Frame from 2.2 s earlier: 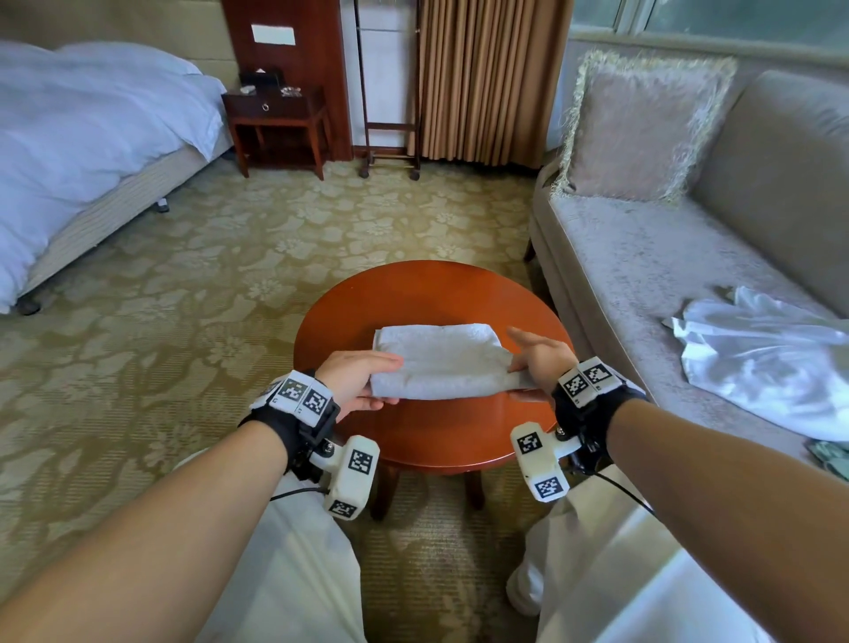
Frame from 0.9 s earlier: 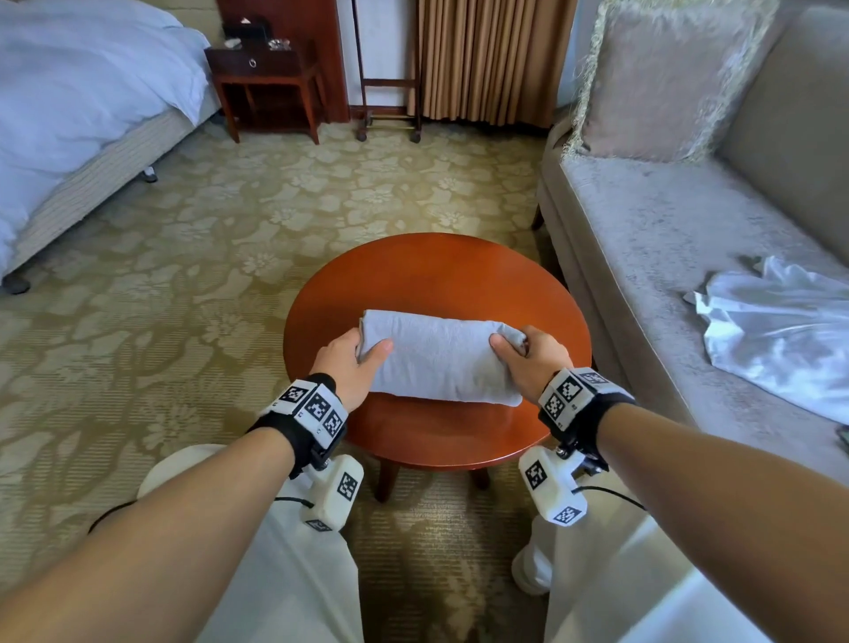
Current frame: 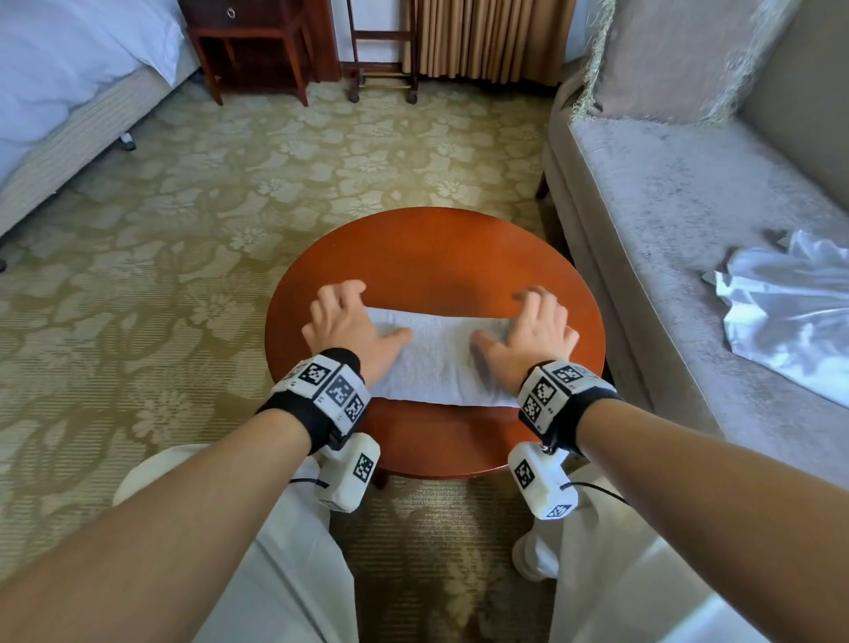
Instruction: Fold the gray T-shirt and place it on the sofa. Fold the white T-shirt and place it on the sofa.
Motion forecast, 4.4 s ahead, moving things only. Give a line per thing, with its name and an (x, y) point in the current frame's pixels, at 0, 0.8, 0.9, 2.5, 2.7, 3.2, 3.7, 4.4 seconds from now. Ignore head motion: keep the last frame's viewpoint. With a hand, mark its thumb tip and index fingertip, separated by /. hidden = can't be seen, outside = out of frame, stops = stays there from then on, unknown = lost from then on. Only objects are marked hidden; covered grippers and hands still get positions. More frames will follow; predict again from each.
gray T-shirt: (438, 358) (447, 369) (452, 381) (843, 465) (826, 466) (818, 464) stops
white "I'M OK" T-shirt: (793, 316) (793, 316) (793, 316) (793, 316) (793, 316) (793, 316) outside outside
left hand: (407, 325)/(363, 285) (420, 348)/(369, 337) (426, 357)/(387, 347) outside/(827, 380) (837, 414)/(799, 385) outside/(793, 346) outside outside
right hand: (478, 325)/(515, 291) (493, 355)/(526, 346) (499, 368)/(509, 365) outside outside outside outside outside

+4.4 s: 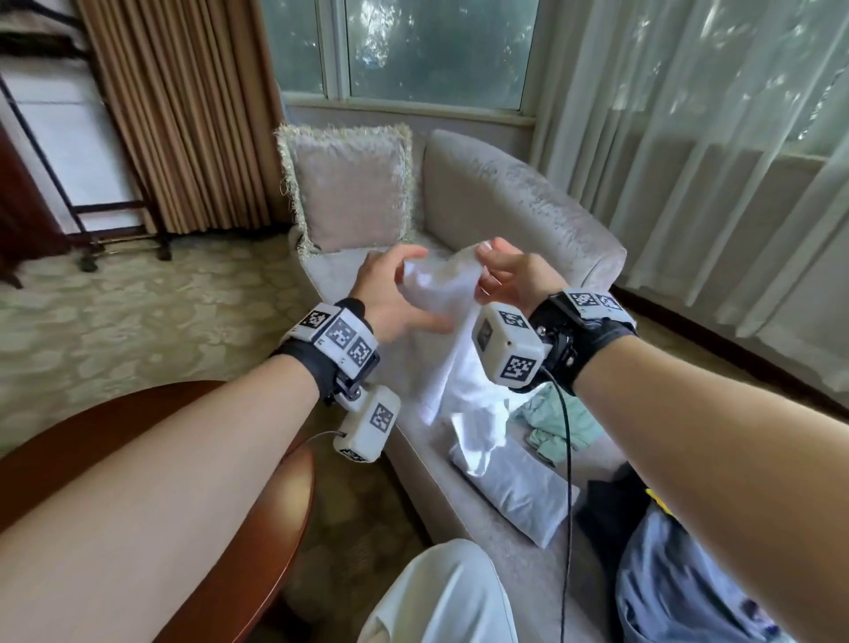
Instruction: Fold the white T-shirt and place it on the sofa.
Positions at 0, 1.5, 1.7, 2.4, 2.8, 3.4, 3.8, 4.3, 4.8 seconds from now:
white "I'M OK" T-shirt: (448, 347) outside outside outside outside outside outside outside outside
left hand: (459, 323)/(432, 260) outside outside outside outside outside outside outside outside
right hand: (475, 255)/(493, 257) outside outside outside outside outside outside outside outside/(49, 357)

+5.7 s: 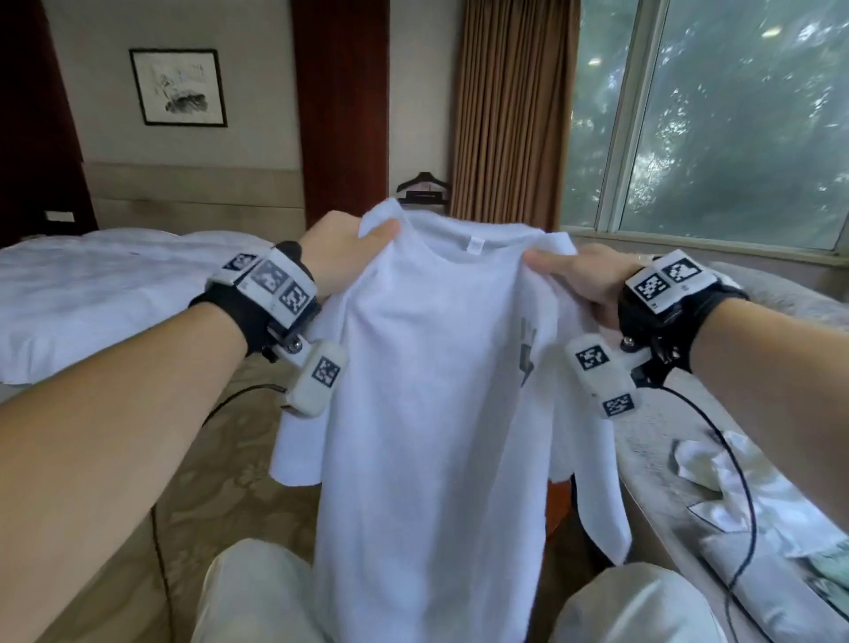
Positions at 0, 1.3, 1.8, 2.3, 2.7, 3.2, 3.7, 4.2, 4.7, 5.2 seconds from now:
white "I'M OK" T-shirt: (438, 418) (449, 475) (448, 491) (444, 495) (444, 495) (454, 502) (445, 480) (443, 480) (452, 464) (446, 476)
left hand: (394, 219)/(372, 263) (390, 387)/(366, 395) (398, 406)/(372, 413) (379, 435)/(359, 420) (382, 436)/(351, 417) (469, 412)/(458, 412) (543, 435)/(542, 430) (536, 434)/(537, 432) (516, 407)/(520, 423) (503, 433)/(489, 419)
right hand: (510, 249)/(533, 279) (506, 394)/(522, 404) (505, 413)/(516, 416) (486, 447)/(515, 433) (460, 459)/(495, 433) (562, 447)/(571, 459) (570, 459)/(575, 469) (571, 439)/(583, 447) (520, 443)/(527, 402) (527, 456)/(520, 444)

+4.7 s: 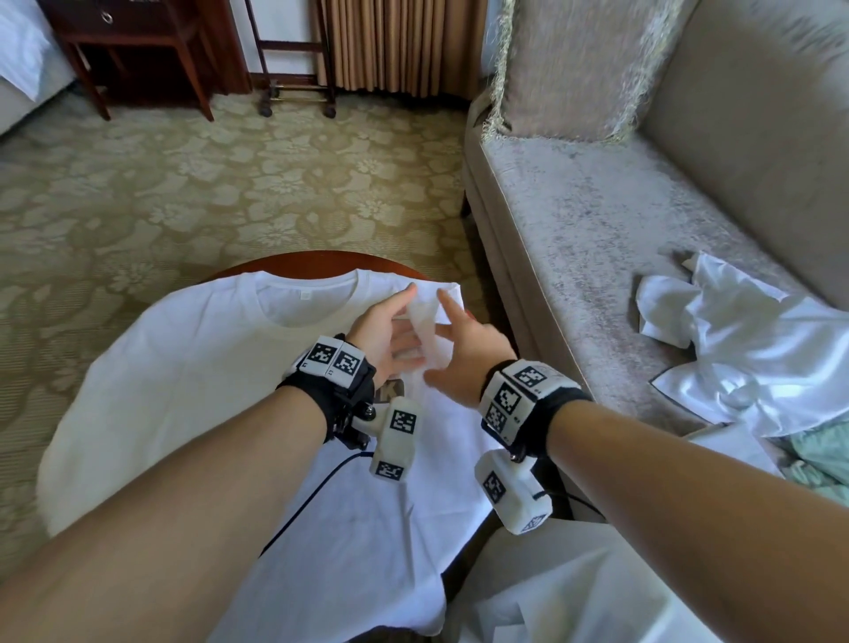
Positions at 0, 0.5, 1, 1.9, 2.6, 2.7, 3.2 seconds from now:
white "I'M OK" T-shirt: (299, 431) (301, 434) (283, 457) (255, 450) (264, 446) stops
left hand: (420, 292)/(428, 316) (400, 332)/(377, 306) (171, 333)/(131, 346) (40, 369)/(54, 367) (145, 349)/(153, 336) (132, 339)/(139, 326) (114, 443)/(104, 434)
right hand: (426, 368)/(439, 282) (439, 379)/(430, 350) (257, 348)/(306, 311) (106, 444)/(149, 367) (201, 360)/(227, 319) (225, 344)/(242, 317) (158, 403)/(182, 361)

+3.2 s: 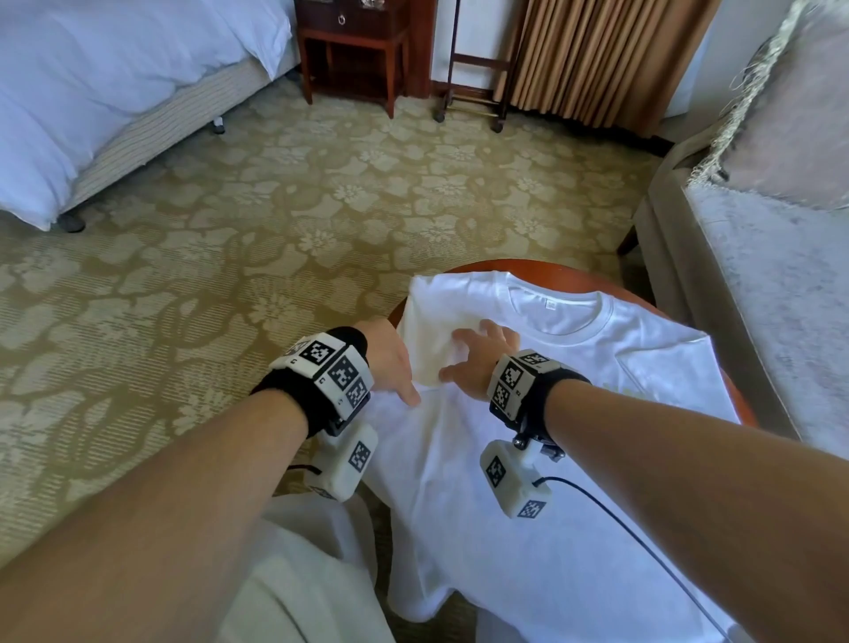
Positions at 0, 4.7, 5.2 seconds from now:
white "I'M OK" T-shirt: (550, 444) (540, 458) (543, 462)
left hand: (423, 395)/(403, 384) (433, 282)/(398, 286) (513, 421)/(499, 381)
right hand: (441, 370)/(452, 337) (727, 360)/(744, 373) (624, 444)/(632, 410)

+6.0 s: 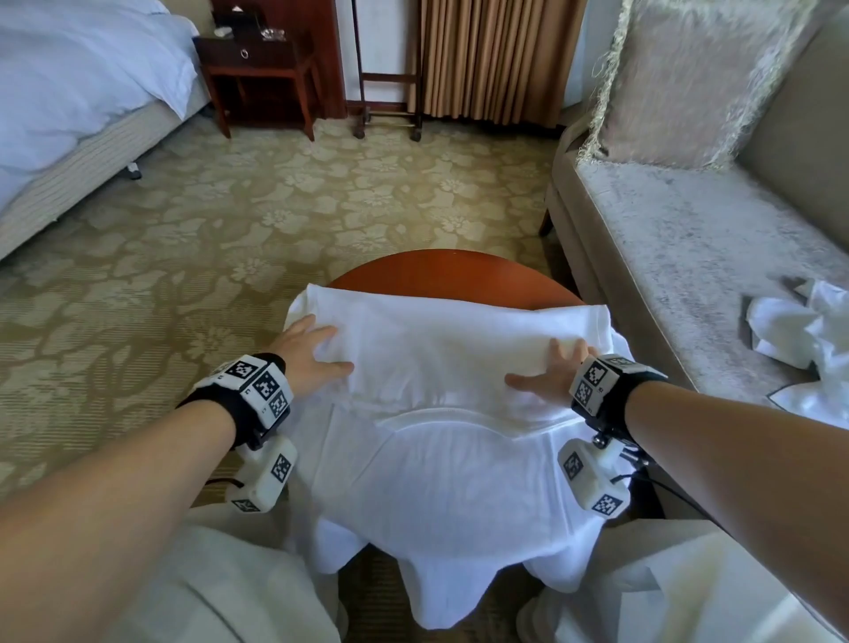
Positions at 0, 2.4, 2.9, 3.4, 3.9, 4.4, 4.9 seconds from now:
white "I'M OK" T-shirt: (448, 424) (455, 433) (459, 423) (477, 422) (469, 386) stops
left hand: (351, 363)/(328, 326) (250, 490)/(222, 502) (193, 408)/(175, 415) (203, 357)/(187, 343) (261, 291)/(253, 305) (293, 293)/(284, 306) (327, 283)/(309, 292)

